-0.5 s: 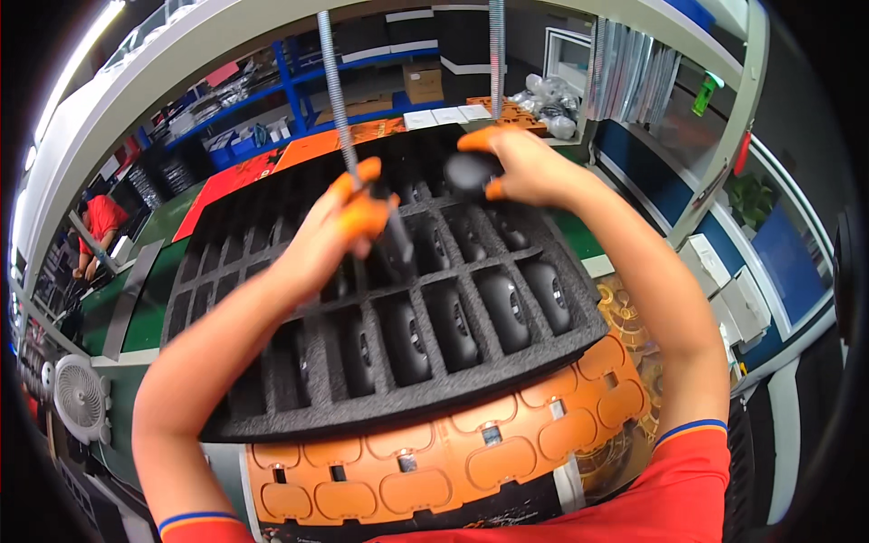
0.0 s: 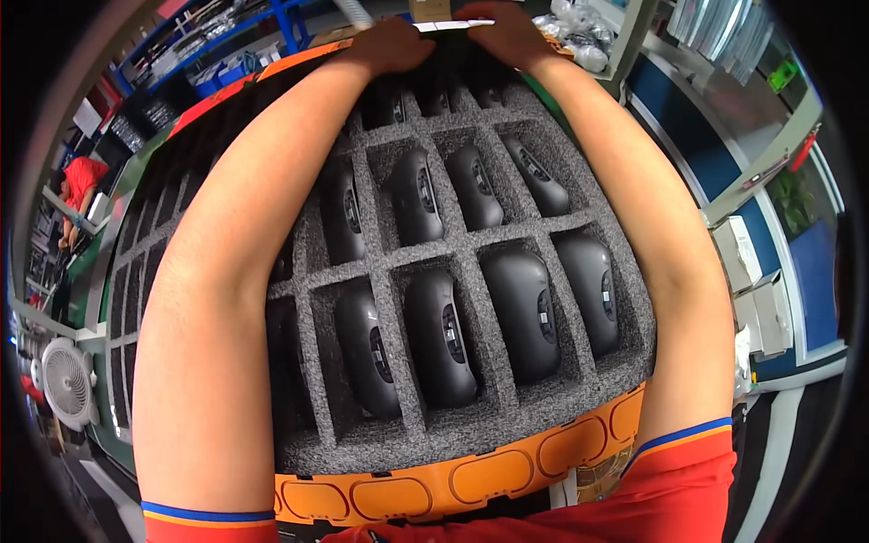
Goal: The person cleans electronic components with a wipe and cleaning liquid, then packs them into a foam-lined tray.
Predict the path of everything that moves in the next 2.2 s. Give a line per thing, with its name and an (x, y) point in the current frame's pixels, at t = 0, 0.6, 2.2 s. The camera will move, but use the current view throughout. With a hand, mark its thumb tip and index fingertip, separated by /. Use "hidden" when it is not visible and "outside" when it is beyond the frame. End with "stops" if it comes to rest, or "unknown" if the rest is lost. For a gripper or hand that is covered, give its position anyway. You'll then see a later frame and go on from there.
black foam compartment tray: (339, 238) (339, 238) (361, 377)
left hand: (436, 50)/(413, 45) (424, 48)/(415, 32) (197, 511)/(220, 498)
right hand: (456, 29)/(459, 7) (435, 39)/(443, 21) (712, 303)/(693, 299)

